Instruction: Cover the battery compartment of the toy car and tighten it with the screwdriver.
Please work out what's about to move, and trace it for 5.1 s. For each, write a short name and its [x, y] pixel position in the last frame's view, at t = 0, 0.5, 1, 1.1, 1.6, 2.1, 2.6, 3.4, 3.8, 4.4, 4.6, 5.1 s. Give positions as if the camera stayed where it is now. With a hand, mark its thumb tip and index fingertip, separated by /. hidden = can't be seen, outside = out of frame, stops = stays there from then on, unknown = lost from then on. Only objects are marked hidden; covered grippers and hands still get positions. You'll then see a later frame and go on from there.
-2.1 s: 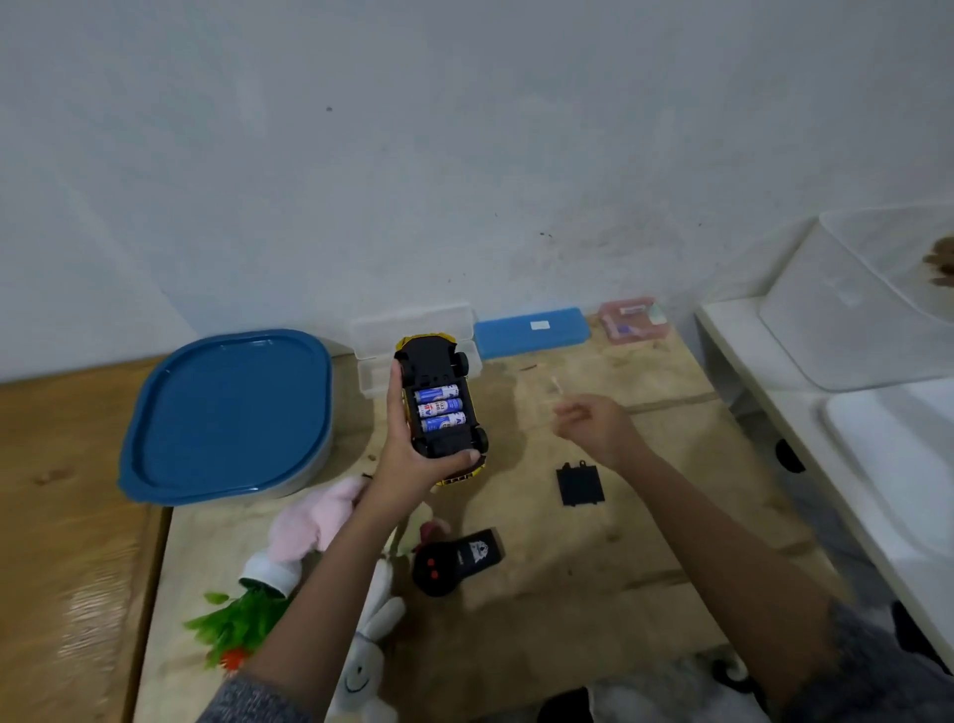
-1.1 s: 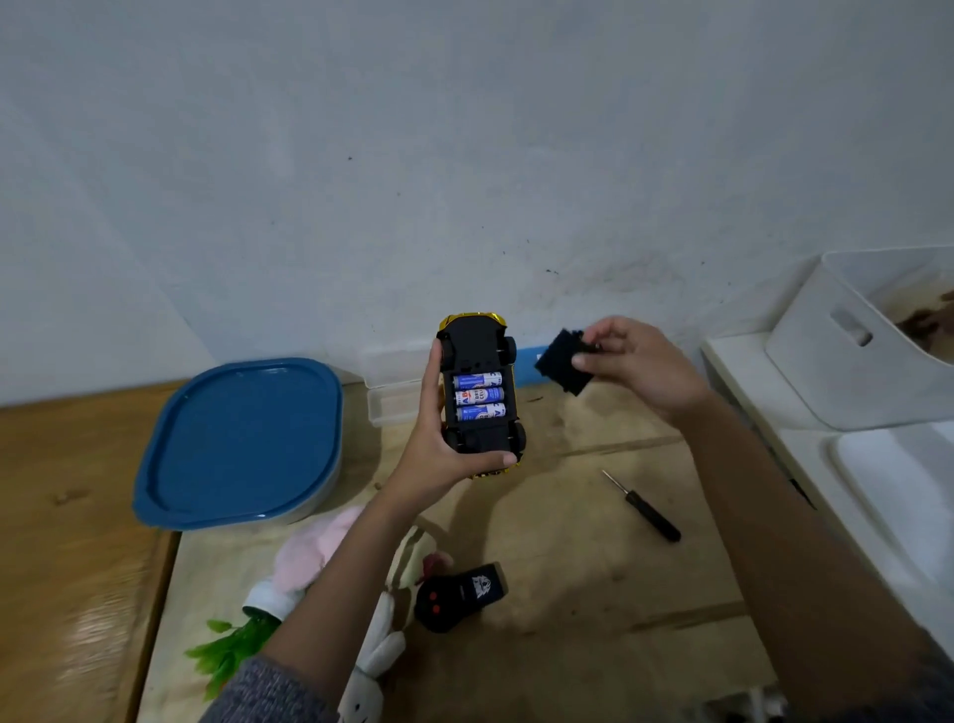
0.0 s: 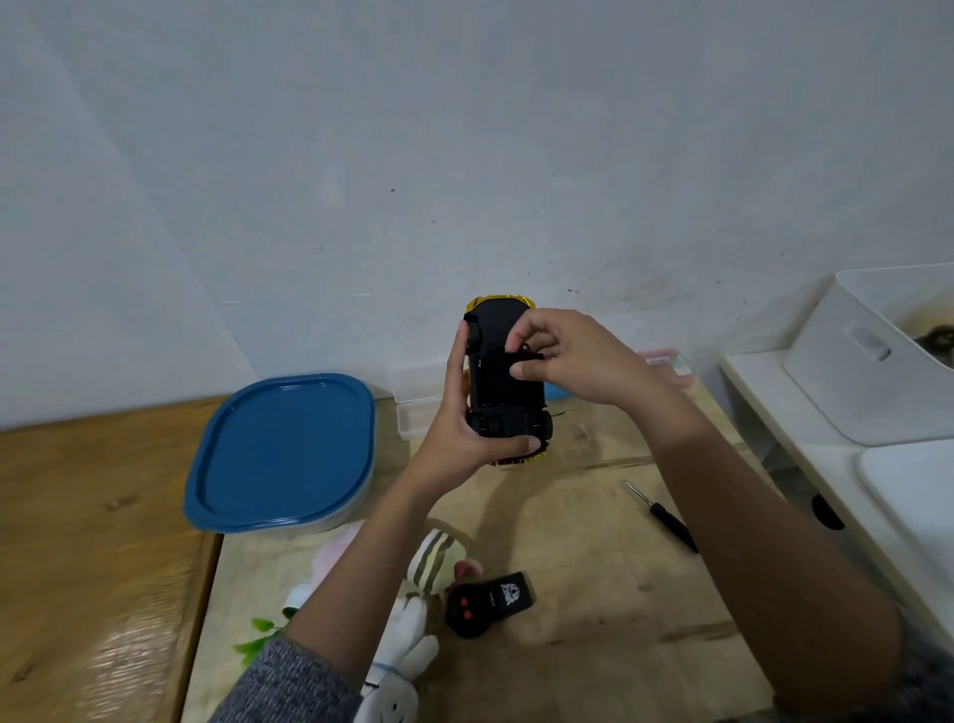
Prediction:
yellow toy car: [504, 379] [501, 382] [501, 388] [503, 391] [498, 390] [486, 382] [487, 380] [497, 388] [496, 397] [523, 433] [541, 443] [545, 380]
black battery cover: [507, 382] [501, 387] [501, 393] [502, 395] [495, 393] [480, 388] [483, 386] [494, 392] [496, 397] [528, 426] [548, 435] [555, 371]
black-handled screwdriver: [665, 519] [665, 519] [665, 519] [665, 519] [665, 519] [665, 519] [665, 519] [665, 519] [665, 519] [665, 519] [674, 501] [720, 308]
left hand: [535, 445]/[470, 325] [532, 449]/[469, 328] [531, 455]/[466, 333] [532, 459]/[469, 335] [530, 456]/[460, 333] [518, 450]/[446, 330] [521, 447]/[449, 325] [483, 383]/[460, 326] [483, 387]/[458, 334] [514, 425]/[491, 385] [529, 434]/[509, 393] [533, 376]/[509, 330]
right hand: [508, 371]/[506, 353] [503, 376]/[498, 358] [504, 379]/[497, 360] [504, 382]/[501, 356] [502, 380]/[505, 346] [492, 381]/[508, 350] [493, 380]/[508, 349] [509, 374]/[532, 356] [512, 384]/[528, 366] [631, 464]/[640, 458] [655, 536]/[671, 526] [665, 338]/[665, 333]

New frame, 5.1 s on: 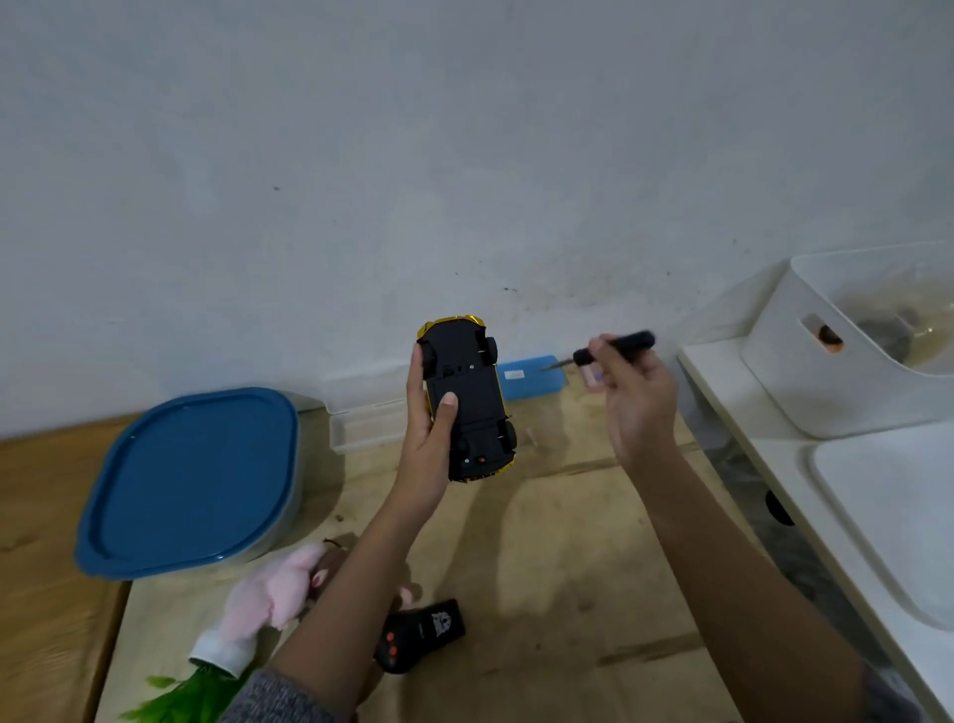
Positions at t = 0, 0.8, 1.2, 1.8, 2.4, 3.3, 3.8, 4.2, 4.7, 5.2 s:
yellow toy car: [465, 398] [427, 380] [424, 374] [403, 377] [403, 381] [402, 380] [409, 378] [398, 373] [393, 379] [395, 397]
black battery cover: [467, 395] [430, 378] [427, 372] [406, 375] [406, 379] [404, 378] [410, 376] [401, 371] [392, 378] [395, 396]
black-handled screwdriver: [604, 352] [499, 334] [492, 328] [446, 340] [452, 349] [438, 339] [435, 337] [431, 328] [425, 339] [431, 375]
left hand: [452, 394]/[424, 344] [409, 375]/[375, 327] [407, 372]/[372, 324] [392, 373]/[356, 321] [392, 378]/[354, 325] [388, 377]/[350, 322] [393, 377]/[356, 321] [385, 369]/[342, 316] [403, 388]/[347, 324] [401, 406]/[353, 340]
right hand: [597, 347]/[597, 341] [494, 312]/[503, 320] [481, 312]/[495, 314] [439, 329]/[467, 337] [443, 344]/[470, 342] [433, 327]/[463, 323] [434, 296]/[478, 323] [416, 316]/[439, 314] [429, 340]/[442, 327] [435, 370]/[455, 367]

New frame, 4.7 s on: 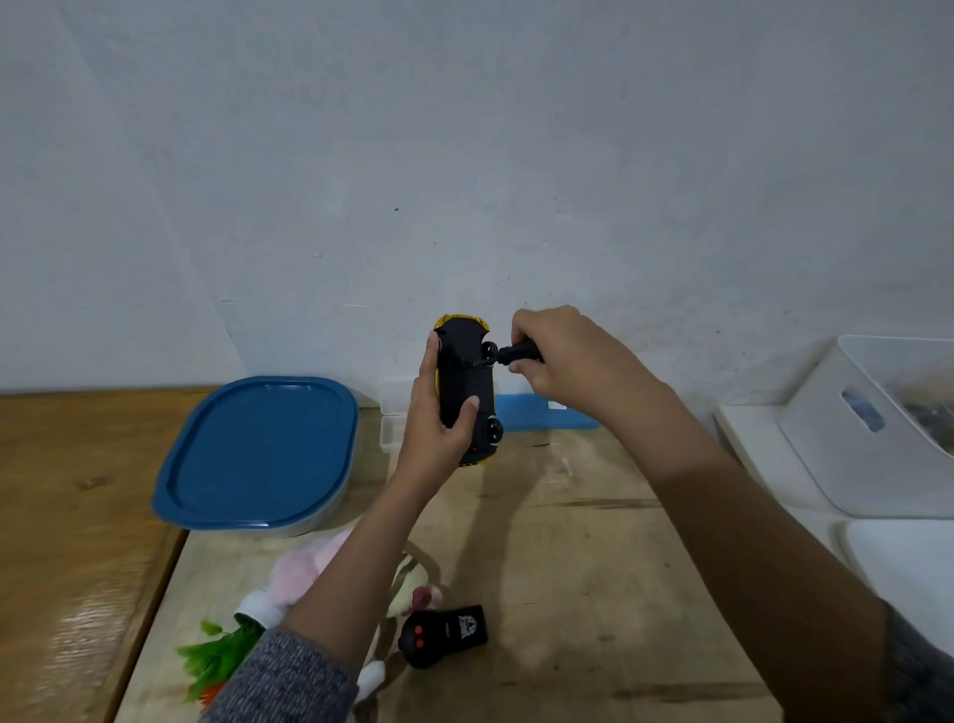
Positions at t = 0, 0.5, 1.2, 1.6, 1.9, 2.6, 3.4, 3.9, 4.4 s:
yellow toy car: [467, 388] [465, 404] [453, 412] [459, 413] [466, 425] [478, 422] [462, 406] [475, 410] [500, 413]
black battery cover: [467, 386] [465, 403] [455, 410] [460, 410] [468, 421] [480, 419] [465, 405] [477, 410] [499, 412]
black-handled screwdriver: [516, 353] [515, 385] [502, 375] [499, 377] [498, 388] [513, 388] [516, 385] [525, 396] [548, 392]
left hand: [474, 397]/[436, 333] [470, 413]/[437, 348] [433, 404]/[419, 358] [439, 404]/[426, 357] [447, 416]/[434, 369] [458, 409]/[448, 359] [451, 397]/[435, 345] [464, 400]/[448, 346] [489, 402]/[478, 347]
right hand: [512, 356]/[524, 347] [512, 384]/[530, 384] [508, 370]/[508, 371] [511, 379]/[509, 367] [497, 349]/[546, 378] [522, 383]/[514, 367] [520, 385]/[531, 369] [517, 394]/[545, 390] [546, 381]/[570, 405]

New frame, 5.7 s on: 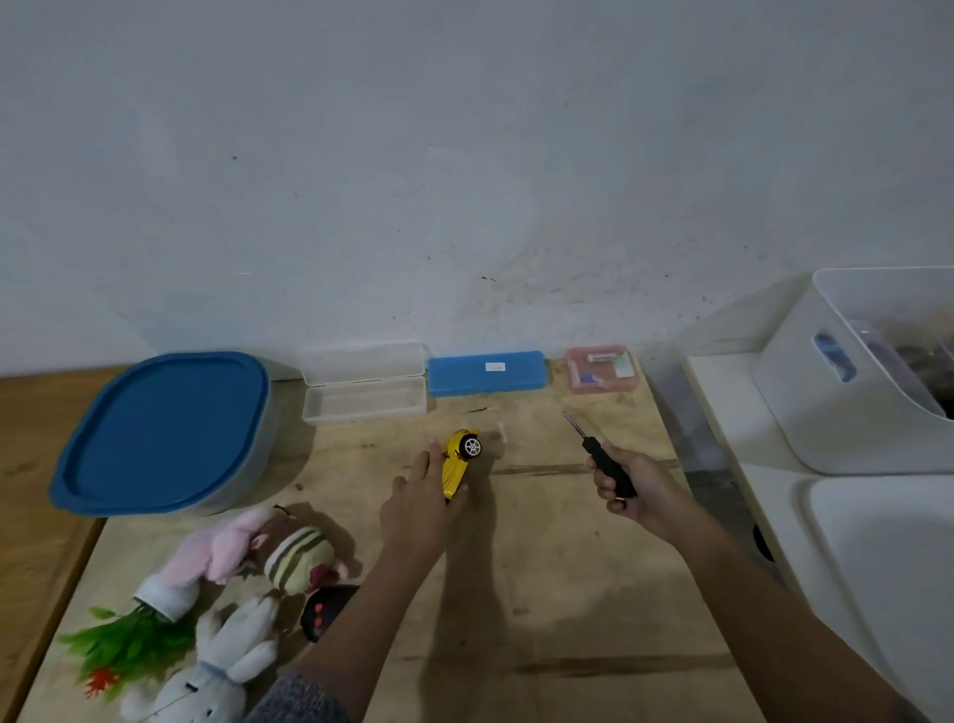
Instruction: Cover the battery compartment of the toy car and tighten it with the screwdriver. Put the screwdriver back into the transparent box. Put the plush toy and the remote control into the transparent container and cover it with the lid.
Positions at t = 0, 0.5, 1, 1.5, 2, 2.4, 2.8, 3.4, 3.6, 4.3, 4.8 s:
yellow toy car: [459, 462] [478, 463] [473, 454] [473, 485] stops
black-handled screwdriver: [601, 458] [609, 467] [581, 453] [394, 372] [342, 386] [322, 371] [322, 371] [322, 371] [322, 371] hidden hidden
long transparent hinged box: [365, 383] [365, 383] [365, 383] [365, 383] [365, 383] [370, 383] [369, 394] [369, 385] [368, 382] [294, 390] [294, 390]
left hand: [463, 480]/[431, 433] [488, 488]/[478, 442] [494, 473]/[476, 430] [346, 423]/[305, 394] [344, 413]/[312, 386] [341, 410]/[311, 384] [334, 410]/[317, 390] [320, 388]/[310, 380] [319, 388]/[310, 376] [38, 473]/[46, 450] [109, 522]/[106, 480]
right hand: [602, 443]/[589, 468] [605, 453]/[592, 477] [574, 448]/[574, 462] [402, 390]/[415, 392] [361, 397]/[368, 389] [375, 366]/[376, 346] [382, 415]/[373, 400] [388, 410]/[374, 396] [384, 407]/[373, 394] [222, 408]/[219, 402] [34, 486]/[76, 466]

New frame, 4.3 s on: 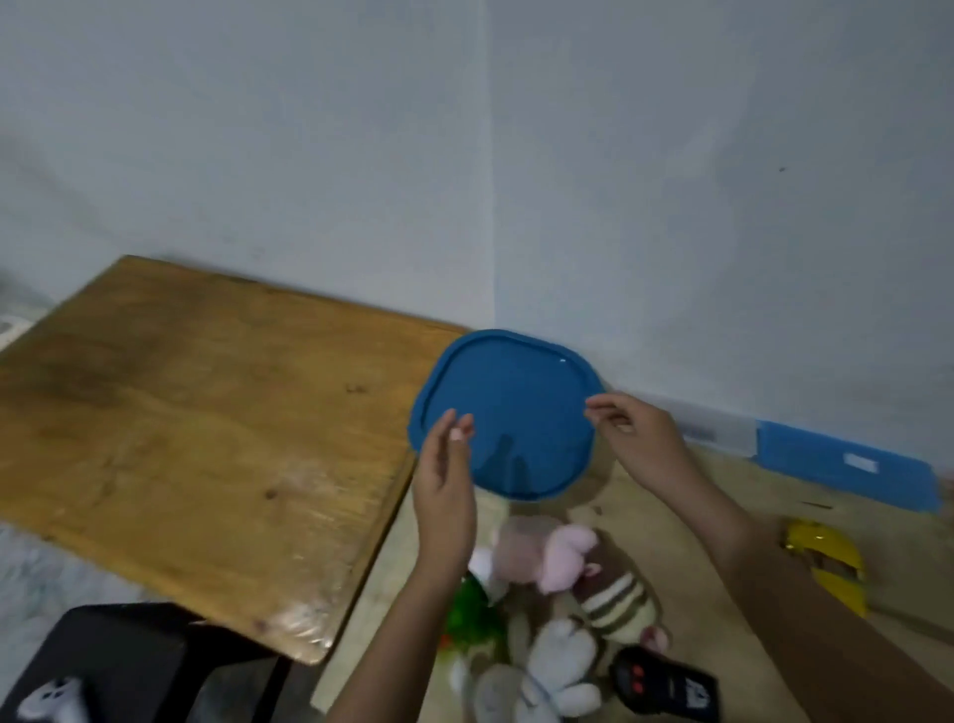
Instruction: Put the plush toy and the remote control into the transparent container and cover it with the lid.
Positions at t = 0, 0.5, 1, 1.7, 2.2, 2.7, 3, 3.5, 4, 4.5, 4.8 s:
blue container lid: [507, 413] [509, 409] [508, 409] [564, 318] [807, 511] [785, 511] stops
pink plush toy: [543, 555] [543, 555] [543, 555] [543, 555] [543, 555] [543, 555] [554, 551] [564, 552] stops
white plush dog: [537, 683] [537, 683] [537, 683] [537, 683] [537, 683] [537, 683] [519, 704] [515, 703] [514, 720] [560, 641] [583, 650]
brown striped plush toy: [616, 601] [616, 601] [616, 601] [616, 601] [616, 601] [616, 601] [616, 601] [616, 601] [616, 601] [597, 575] [619, 586]
left hand: [457, 434]/[455, 409] [444, 479]/[435, 432] [446, 480]/[442, 428] [457, 488]/[416, 390] [468, 479]/[422, 397] [446, 473]/[427, 433] [552, 551]/[566, 522] [556, 572]/[575, 529] [560, 582]/[575, 529] [565, 605]/[574, 539] [564, 591]/[573, 539]
right hand: [593, 418]/[585, 409] [403, 424]/[429, 416] [407, 427]/[422, 428] [573, 359]/[583, 341] [761, 550]/[754, 505] [691, 556]/[703, 502] outside/[516, 650] [533, 715]/[517, 646] outside/[508, 662] [562, 674]/[566, 588] [581, 689]/[580, 604]

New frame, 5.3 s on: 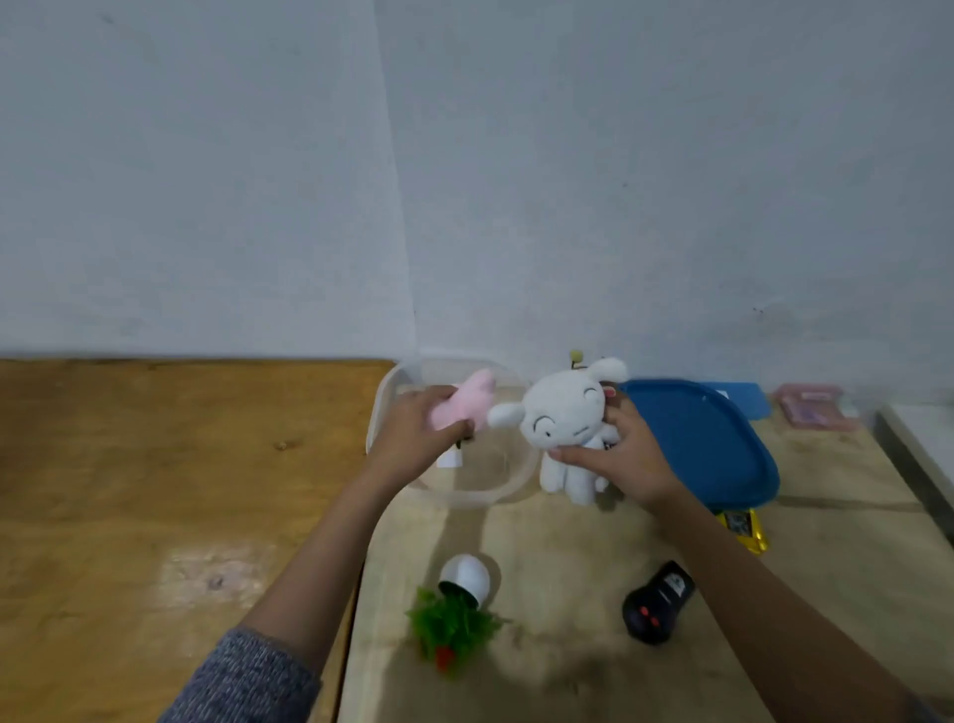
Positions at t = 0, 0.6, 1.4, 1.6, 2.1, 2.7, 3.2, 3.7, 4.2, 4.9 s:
pink plush toy: [464, 402] [438, 427] [408, 456] stops
white plush dog: [568, 425] [462, 469] [468, 463] stops
brown striped plush toy: [608, 398] [477, 432] stops
small artificial potted plant: [453, 613] [453, 613] [453, 613] [464, 628] [474, 616] [453, 383] [456, 405] [448, 403] [443, 408] [453, 409]
black remote control: [657, 602] [657, 602] [657, 602] [663, 614] [661, 618] [556, 417] [509, 396] [493, 392] [492, 377] [482, 389]
left hand: [473, 424]/[465, 399] [427, 461]/[427, 446] [470, 516]/[461, 498] [503, 563]/[461, 534] [502, 568]/[462, 543] [478, 366]/[456, 325] [469, 399]/[453, 375] [440, 385]/[441, 361] [419, 374]/[427, 383] [431, 391]/[438, 396]
right hand: [543, 456]/[556, 403] [467, 481]/[464, 425] [624, 498]/[602, 495] [673, 615]/[630, 584] [657, 648]/[647, 592] [530, 431]/[555, 404] [506, 407]/[522, 382] [493, 408]/[497, 379] [495, 391]/[504, 380] [491, 405]/[493, 385]

